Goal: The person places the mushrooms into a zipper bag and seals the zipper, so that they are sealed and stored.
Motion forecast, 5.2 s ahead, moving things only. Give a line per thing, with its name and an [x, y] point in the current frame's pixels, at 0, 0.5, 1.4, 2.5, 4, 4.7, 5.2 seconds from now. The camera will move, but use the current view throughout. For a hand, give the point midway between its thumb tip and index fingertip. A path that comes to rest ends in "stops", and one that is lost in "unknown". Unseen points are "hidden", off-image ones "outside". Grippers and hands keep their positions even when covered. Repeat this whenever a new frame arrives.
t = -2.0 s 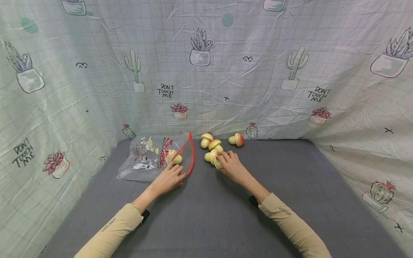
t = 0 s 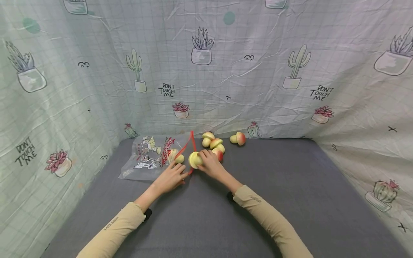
yellow toy mushroom with reddish cap: [196, 160] [191, 159] [190, 163] [184, 159] [177, 156] [173, 153] [173, 153]
yellow toy mushroom with reddish cap: [177, 157] [177, 157] [177, 157] [177, 157] [164, 151] [158, 150] [158, 150]
left hand: [184, 180] [185, 180] [185, 181] [184, 182] [175, 170] [171, 171] [172, 171]
right hand: [196, 161] [192, 160] [193, 165] [187, 169] [183, 168] [178, 165] [178, 164]

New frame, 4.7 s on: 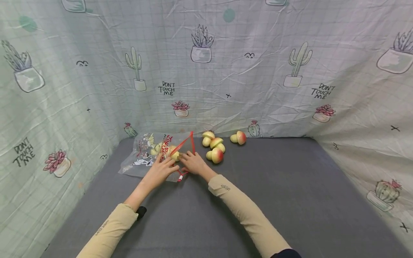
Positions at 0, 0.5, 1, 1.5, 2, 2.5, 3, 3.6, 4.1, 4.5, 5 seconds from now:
left hand: [171, 171] [172, 171] [173, 171] [174, 171] [176, 171] [176, 172] [178, 173] stops
right hand: [178, 164] [178, 164] [184, 161] [193, 158] [213, 150] [233, 142] [238, 137] [235, 137] [233, 142] [234, 144] [237, 144]

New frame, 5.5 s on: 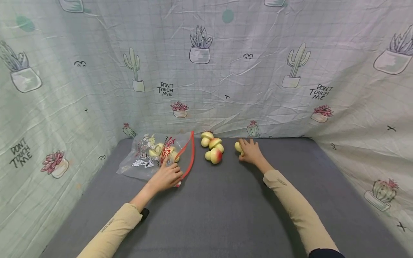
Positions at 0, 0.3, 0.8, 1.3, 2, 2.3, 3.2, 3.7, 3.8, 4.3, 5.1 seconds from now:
yellow toy mushroom with reddish cap: [241, 147] [240, 148] [239, 152] [237, 155] [226, 160] [221, 160] [205, 158] [195, 158] [194, 159] [187, 159] [186, 163]
right hand: [238, 149] [236, 150] [233, 154] [231, 155] [221, 158] [217, 159] [204, 160] [196, 160] [195, 159] [188, 159] [189, 167]

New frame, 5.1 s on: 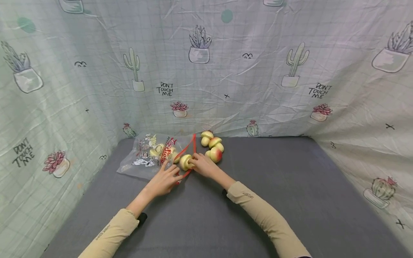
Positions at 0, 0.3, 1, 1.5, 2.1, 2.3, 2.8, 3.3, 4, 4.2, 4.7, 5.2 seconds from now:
yellow toy mushroom with reddish cap: [187, 162] [186, 163] [182, 159] [180, 158] [178, 157] [178, 157] [176, 154] stops
left hand: [178, 181] [179, 182] [178, 181] [179, 180] [177, 181] [177, 182] [175, 177] [172, 175] stops
right hand: [189, 166] [189, 171] [182, 169] [181, 169] [179, 169] [179, 169] [179, 168] [178, 167] [179, 167] [179, 167] [180, 167] [185, 164]

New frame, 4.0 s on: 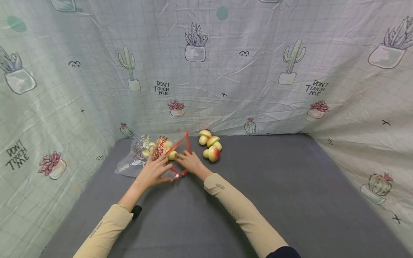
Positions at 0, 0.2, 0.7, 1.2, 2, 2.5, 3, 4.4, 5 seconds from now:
left hand: [169, 176] [169, 178] [169, 177] [170, 178] [173, 182] [174, 183] stops
right hand: [176, 167] [176, 167] [178, 167] [183, 164] [199, 152] [202, 149] [202, 150] [203, 158] [205, 158]

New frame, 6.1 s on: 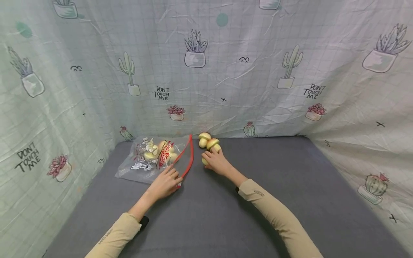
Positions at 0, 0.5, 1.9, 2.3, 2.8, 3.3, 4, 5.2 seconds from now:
yellow toy mushroom with reddish cap: [207, 160] [203, 162] [185, 162] [183, 163] [182, 165] [182, 166] [179, 163] [177, 161]
right hand: [202, 162] [199, 164] [187, 164] [185, 165] [184, 168] [185, 171] [180, 170] [177, 171]

